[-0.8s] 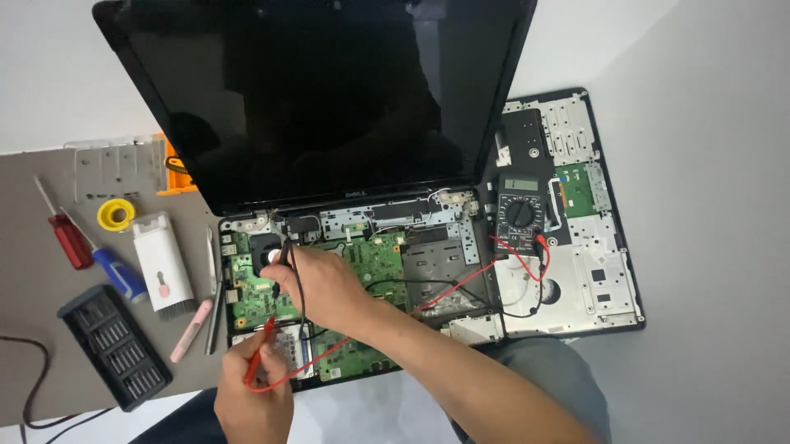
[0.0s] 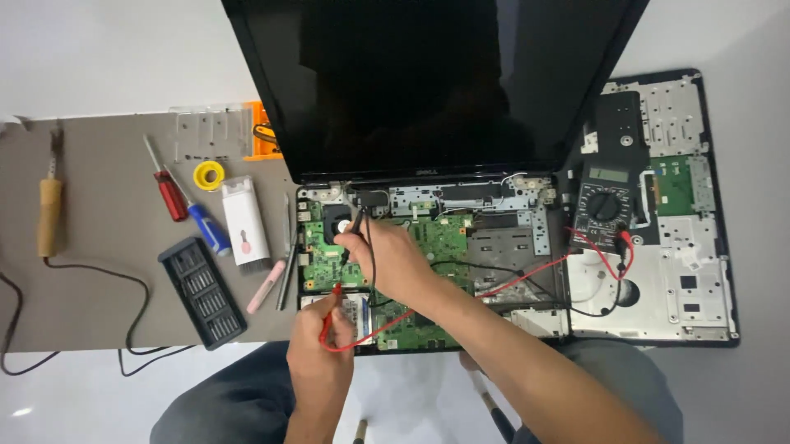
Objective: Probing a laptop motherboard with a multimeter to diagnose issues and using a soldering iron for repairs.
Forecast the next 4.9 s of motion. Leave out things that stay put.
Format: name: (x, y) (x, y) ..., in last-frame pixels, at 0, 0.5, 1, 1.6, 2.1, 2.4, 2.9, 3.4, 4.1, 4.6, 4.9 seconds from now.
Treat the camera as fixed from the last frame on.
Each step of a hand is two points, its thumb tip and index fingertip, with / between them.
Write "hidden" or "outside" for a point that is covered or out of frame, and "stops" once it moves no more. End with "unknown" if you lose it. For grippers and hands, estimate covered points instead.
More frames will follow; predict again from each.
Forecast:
red multimeter probe: (331, 314) (328, 317) (329, 317) (369, 308) (704, 269) (678, 267) (625, 262) stops
black multimeter probe: (352, 233) (352, 233) (351, 235) (418, 300) (776, 256) (743, 259) (685, 264) (625, 268) stops
left hand: (337, 315)/(332, 300) (336, 314)/(330, 302) (336, 318)/(331, 305) (413, 333)/(378, 289) (386, 350)/(400, 318) (371, 332)/(381, 308) (300, 303)/(292, 283) (349, 259)/(350, 249) (296, 230)/(296, 226) (264, 268)/(261, 245) (266, 288)/(250, 282)
right hand: (344, 241)/(348, 240) (341, 240)/(347, 242) (341, 243)/(346, 238) (421, 329)/(392, 340) (757, 258)/(765, 254) (699, 210)/(719, 188) (551, 306)/(556, 274) (393, 282)/(391, 264) (391, 277)/(393, 265) (395, 274)/(393, 263) (395, 265)/(391, 262)

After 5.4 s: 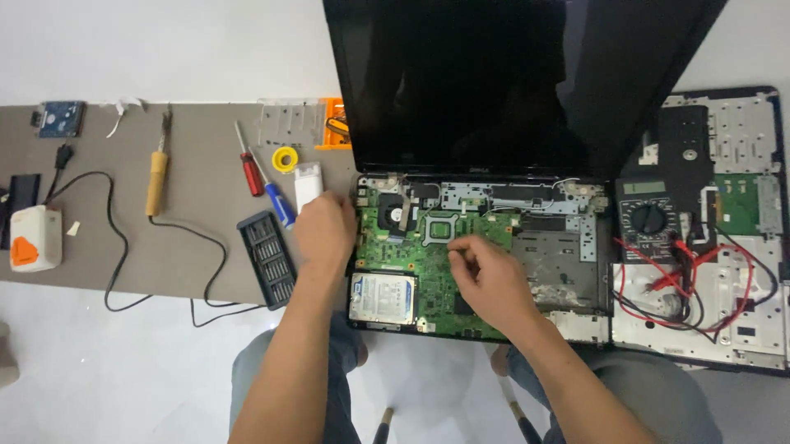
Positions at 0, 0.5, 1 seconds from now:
silver metal tweezers: (378, 232) (404, 259) (398, 259)
left hand: (343, 205)/(341, 210) (406, 283)/(393, 250) (394, 257)/(396, 254)

